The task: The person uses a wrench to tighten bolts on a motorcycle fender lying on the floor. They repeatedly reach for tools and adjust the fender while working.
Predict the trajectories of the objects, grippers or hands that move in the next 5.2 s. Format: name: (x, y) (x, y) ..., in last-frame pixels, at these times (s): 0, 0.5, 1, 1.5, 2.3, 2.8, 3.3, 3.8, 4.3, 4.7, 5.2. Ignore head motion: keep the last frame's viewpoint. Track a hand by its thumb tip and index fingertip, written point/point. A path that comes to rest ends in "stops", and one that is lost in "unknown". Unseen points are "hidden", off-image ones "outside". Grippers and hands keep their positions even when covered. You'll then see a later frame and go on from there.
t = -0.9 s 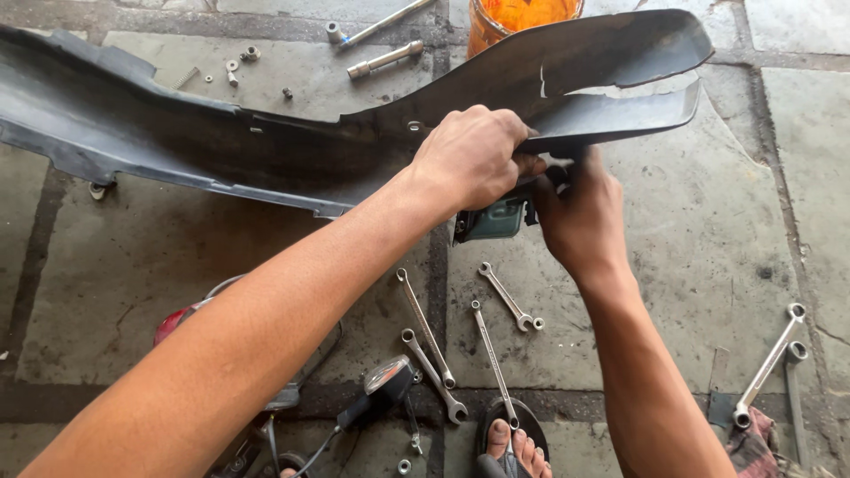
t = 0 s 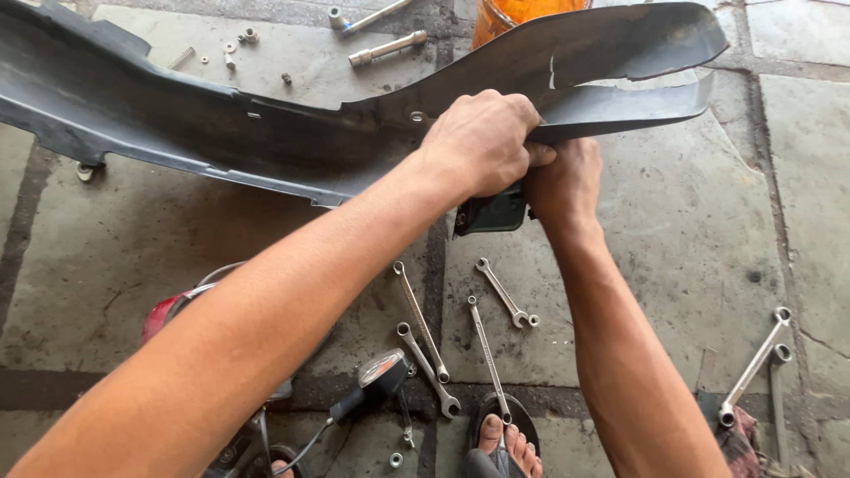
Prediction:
black plastic motorcycle fender: (348, 146) (345, 145) (342, 147) (344, 146) (343, 142) (344, 143) (335, 141) (334, 141) (337, 137) (334, 133) (309, 150)
steel wrench: hidden hidden hidden (487, 220) hidden hidden hidden (483, 219) (510, 221) (531, 222) (493, 283)
left hand: (550, 156)/(522, 145) (546, 147)/(532, 135) (546, 143)/(532, 122) (556, 141)/(538, 121) (555, 145)/(543, 124) (556, 145)/(540, 124) (546, 146)/(534, 123) (551, 139)/(530, 122) (543, 140)/(528, 127) (554, 139)/(524, 134) (497, 146)/(517, 74)
right hand: (535, 136)/(532, 131) (520, 155)/(513, 156) (508, 172)/(527, 172) (491, 230)/(502, 235) (529, 134)/(527, 140) (533, 148)/(531, 152) (512, 161)/(510, 178) (488, 226)/(495, 207) (516, 166)/(522, 170) (563, 236)/(557, 229) (499, 304)/(510, 287)

